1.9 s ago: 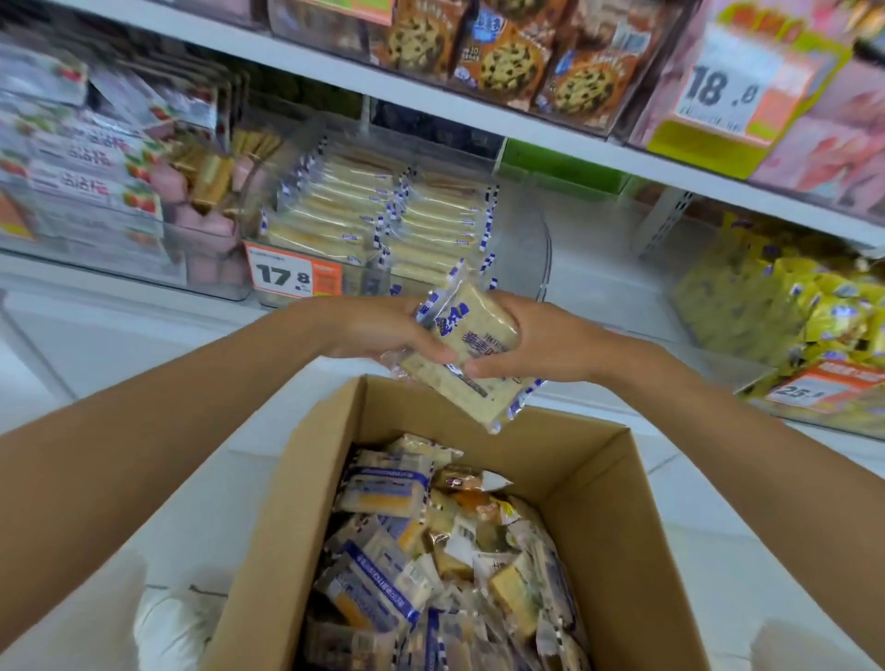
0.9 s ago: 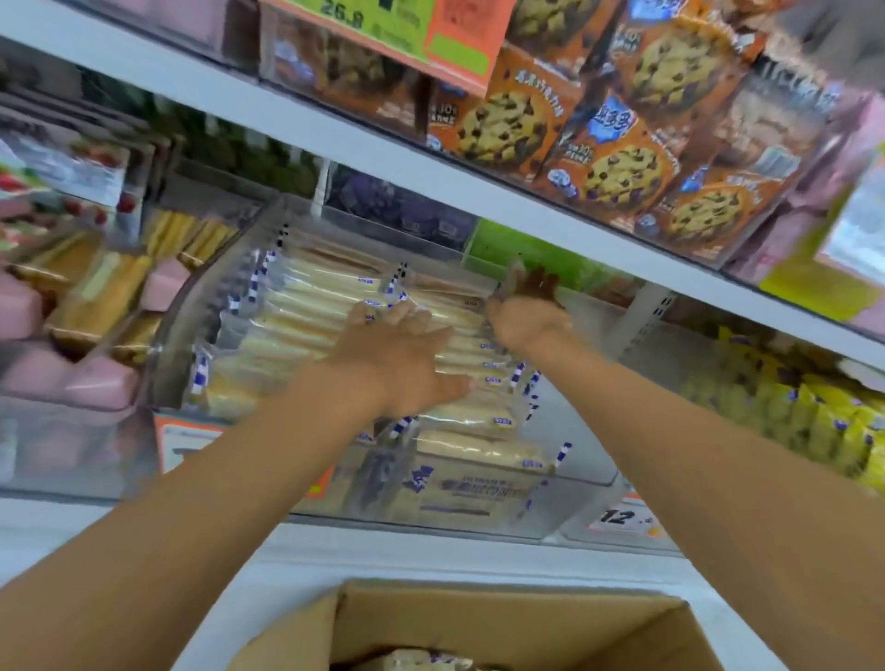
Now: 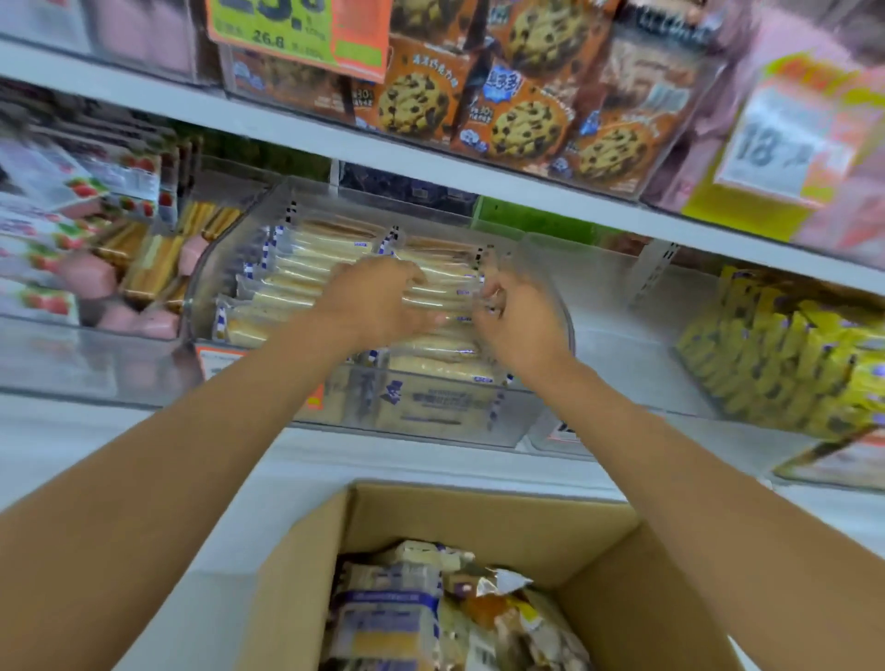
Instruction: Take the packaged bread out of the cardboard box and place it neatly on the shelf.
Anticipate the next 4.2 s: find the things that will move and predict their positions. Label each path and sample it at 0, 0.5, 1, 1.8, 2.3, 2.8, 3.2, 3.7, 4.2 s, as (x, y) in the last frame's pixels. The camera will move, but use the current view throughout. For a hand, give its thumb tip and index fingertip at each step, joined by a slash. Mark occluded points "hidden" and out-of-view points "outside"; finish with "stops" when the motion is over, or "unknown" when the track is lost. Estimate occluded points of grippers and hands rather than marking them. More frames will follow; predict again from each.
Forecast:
stack of packaged toast bread: (501, 284) (503, 306) (503, 306) (503, 306) (503, 306) (503, 306) (503, 306) (503, 306) hidden
packaged toast bread: (387, 616) (402, 611) (424, 597) (438, 615) (438, 576) (453, 516) (463, 497) (475, 479) (500, 298)
packaged toast bread: outside outside outside outside (549, 667) (564, 597) (564, 590) (516, 554) (505, 304)
left hand: (449, 314)/(426, 282) (450, 652)/(419, 623) (444, 619)/(443, 603) (452, 637)/(446, 620) (476, 594)/(474, 591) (522, 610)/(505, 553) (538, 585)/(528, 527) (498, 441)/(492, 453) (447, 337)/(438, 310)
right hand: (477, 303)/(480, 301) (523, 634)/(524, 592) (547, 651)/(540, 602) outside (570, 629)/(541, 600) (582, 561)/(587, 521) (522, 508)/(532, 440) (471, 511)/(464, 413) (483, 307)/(542, 267)

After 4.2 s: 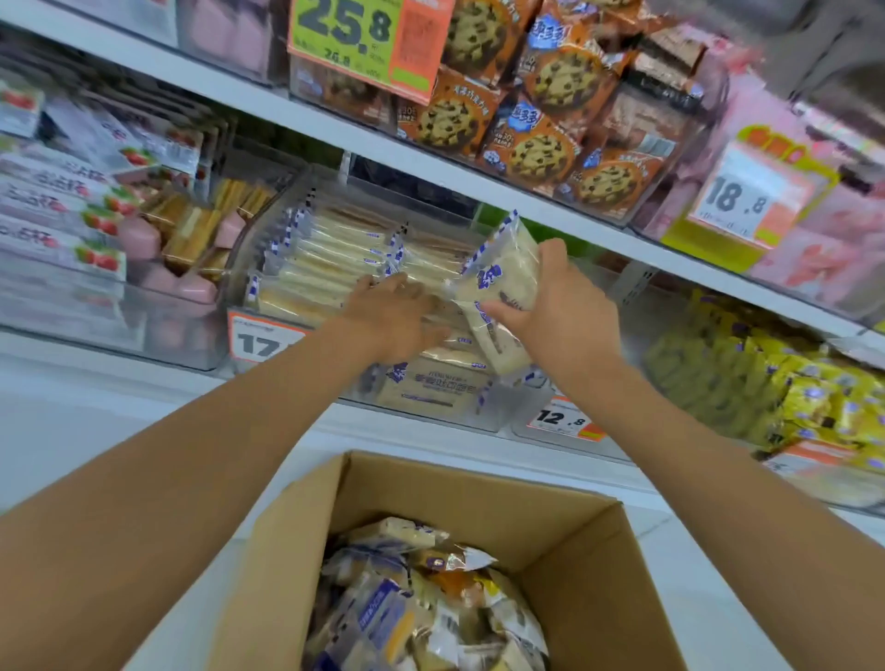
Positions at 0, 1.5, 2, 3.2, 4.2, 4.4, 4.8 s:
packaged toast bread: (498, 297) (513, 373) (502, 383) (498, 349) (489, 366) stops
packaged toast bread: (506, 302) (522, 375) (512, 386) (520, 354) (521, 365) stops
packaged toast bread: (379, 620) (379, 620) (379, 620) (379, 620) (397, 602) (442, 562) (478, 612)
left hand: (448, 326)/(441, 302) (458, 334)/(439, 294) (457, 335)/(440, 294) (468, 357)/(441, 352) (419, 629)/(393, 587) (443, 623)/(430, 582) (467, 580)/(471, 559)
right hand: (485, 303)/(538, 274) (483, 303)/(510, 295) (459, 300)/(498, 271) (502, 375)/(505, 373) (422, 597)/(422, 597) (474, 555)/(464, 559) (513, 592)/(507, 578)

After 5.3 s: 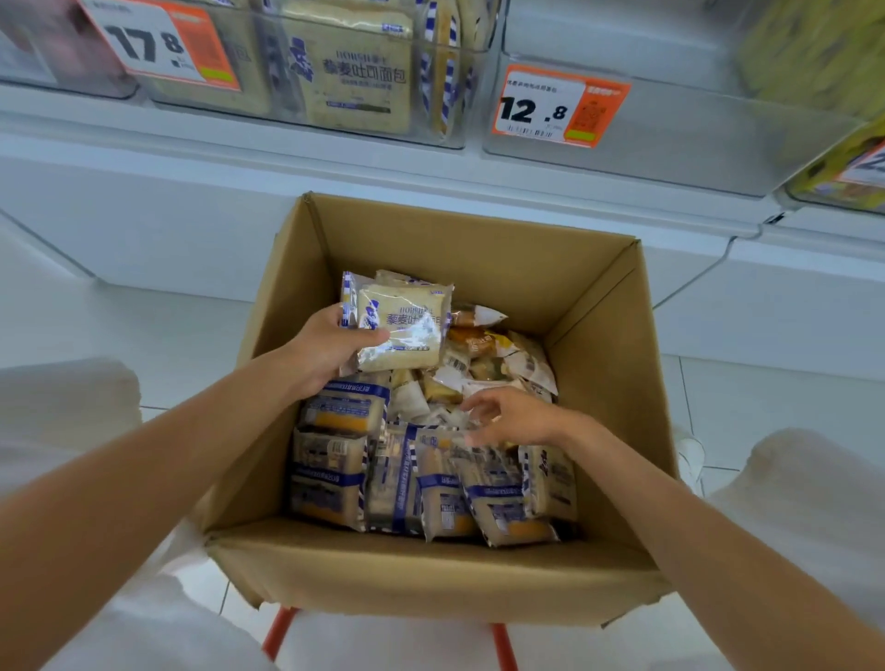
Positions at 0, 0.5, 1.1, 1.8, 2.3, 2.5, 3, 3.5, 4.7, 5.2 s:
packaged toast bread: (398, 325) (378, 329) (382, 307) (308, 31) outside outside outside outside outside outside
packaged toast bread: (442, 484) (447, 428) (416, 309) (297, 26) outside outside outside outside outside outside
packaged toast bread: (346, 404) (346, 404) (346, 404) (346, 404) (346, 404) (346, 404) (346, 404) (346, 404) (346, 404) (364, 379)
left hand: (389, 339)/(384, 320) (379, 340)/(369, 319) (402, 322)/(408, 312) outside outside outside outside outside (375, 321)/(369, 315) (394, 374)/(395, 345)
right hand: (461, 444)/(457, 412) (442, 405)/(461, 392) (440, 306)/(461, 278) (328, 19)/(357, 29) outside outside outside outside (448, 325)/(441, 324) (488, 396)/(480, 388)

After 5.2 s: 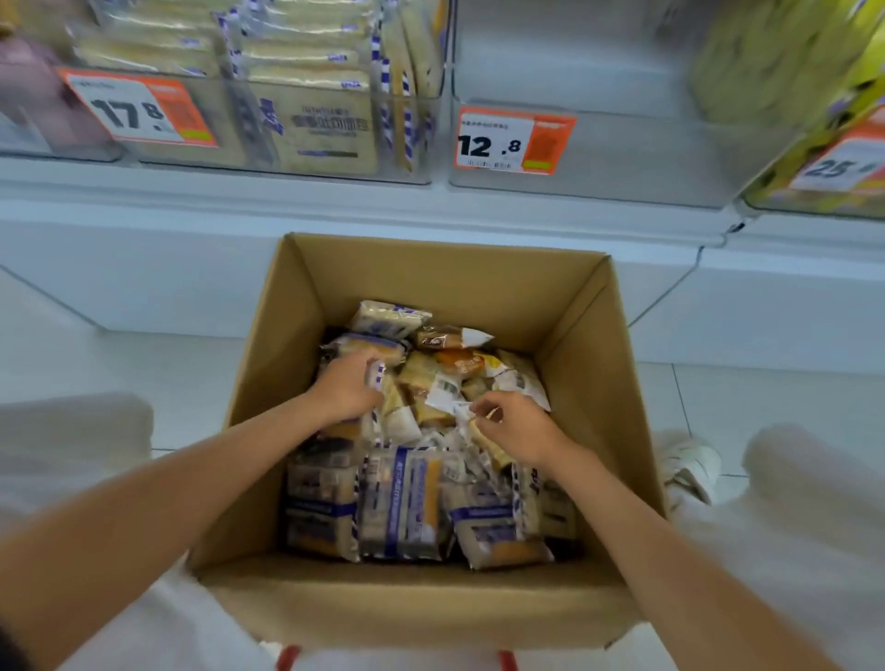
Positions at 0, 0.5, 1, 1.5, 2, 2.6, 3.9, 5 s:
packaged toast bread: (353, 408) (432, 366) (426, 339) (364, 359) (350, 346) (340, 344) outside outside
packaged toast bread: (401, 502) (401, 502) (401, 502) (404, 486) (386, 344) (414, 337) outside outside
left hand: (382, 401)/(382, 372) (412, 356)/(415, 351) (416, 354)/(412, 350) (354, 362)/(347, 348) (393, 325)/(397, 328) (376, 309)/(394, 317) outside outside
right hand: (475, 417)/(468, 409) (465, 360)/(469, 348) (440, 348)/(439, 334) (421, 461)/(431, 457) (378, 401)/(377, 355) (423, 337)/(434, 269) outside outside

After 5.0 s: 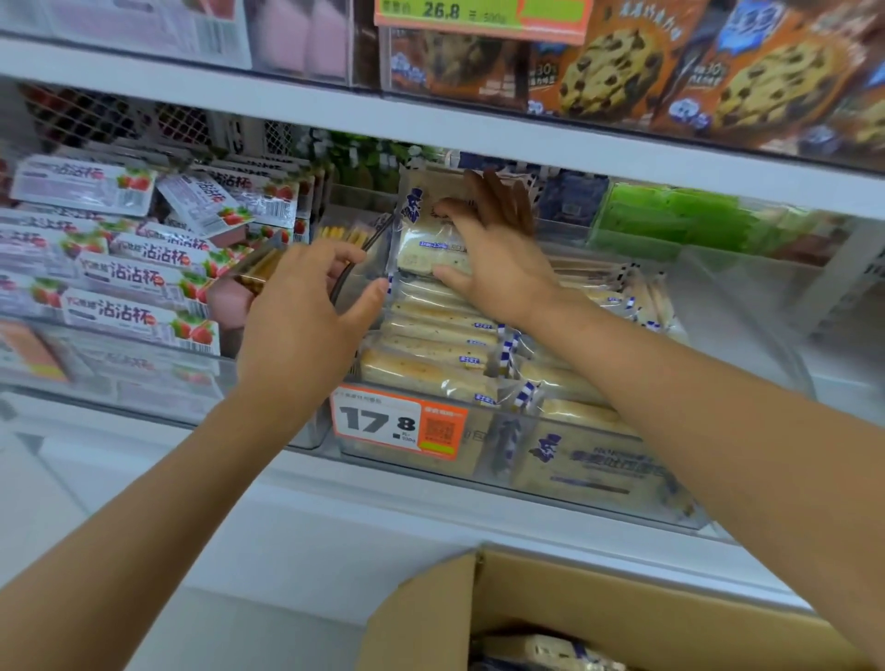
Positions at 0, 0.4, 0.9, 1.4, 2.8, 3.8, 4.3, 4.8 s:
packaged toast bread: (445, 235) (465, 229) stops
packaged toast bread: outside outside outside outside outside outside outside (635, 442)
packaged toast bread: outside outside outside outside outside outside outside (726, 516)
left hand: (379, 276)/(363, 253) (398, 338)/(391, 325) outside outside outside outside outside (554, 399)/(501, 383)
right hand: (433, 268)/(438, 201) (520, 348)/(516, 314) outside outside outside outside outside (605, 426)/(626, 407)

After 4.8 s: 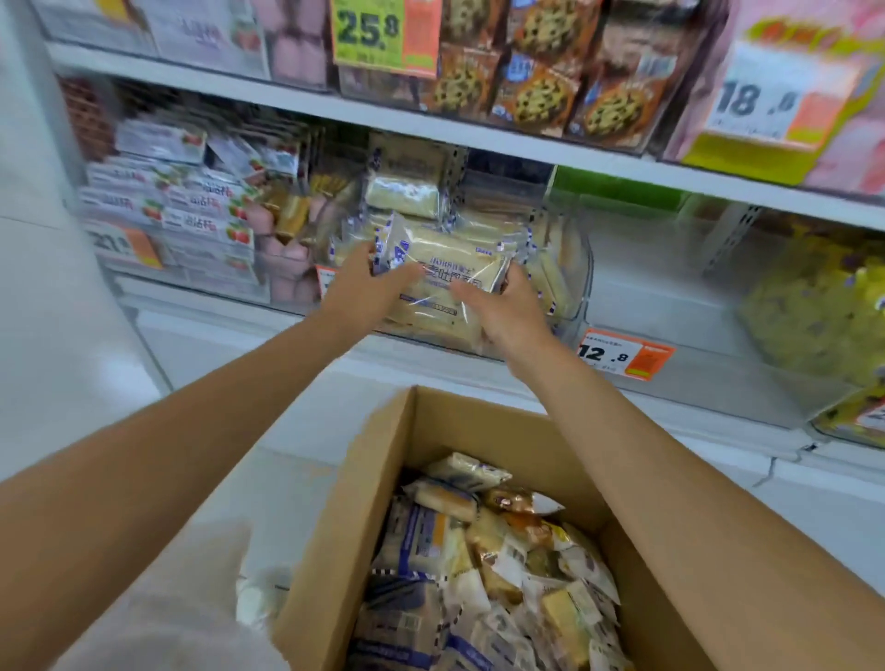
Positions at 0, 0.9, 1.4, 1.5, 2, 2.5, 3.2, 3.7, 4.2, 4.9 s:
packaged toast bread: (436, 270) (393, 174) (395, 185) (394, 187) (389, 178) (399, 188) hidden hidden hidden hidden
packaged toast bread: (442, 281) (392, 179) (395, 192) (395, 193) (391, 186) (395, 199) hidden hidden hidden hidden
packaged toast bread: (412, 540) (412, 540) (412, 540) (412, 540) (412, 540) (412, 540) (419, 526) (518, 533) (517, 541) (460, 543)
left hand: (423, 265)/(402, 260) (391, 205)/(379, 154) (395, 223)/(380, 125) (395, 224)/(381, 130) (396, 223)/(368, 133) (412, 335)/(406, 323) (440, 579)/(434, 531) (494, 467)/(509, 499) (495, 496)/(499, 515) (445, 506)/(445, 519)
right hand: (451, 281)/(471, 277) (406, 202)/(434, 135) (396, 183)/(414, 147) (394, 186)/(415, 143) (386, 208)/(412, 141) (467, 322)/(464, 319) (530, 572)/(522, 553) (535, 513)/(533, 508) (552, 526)/(541, 515) outside/(534, 654)

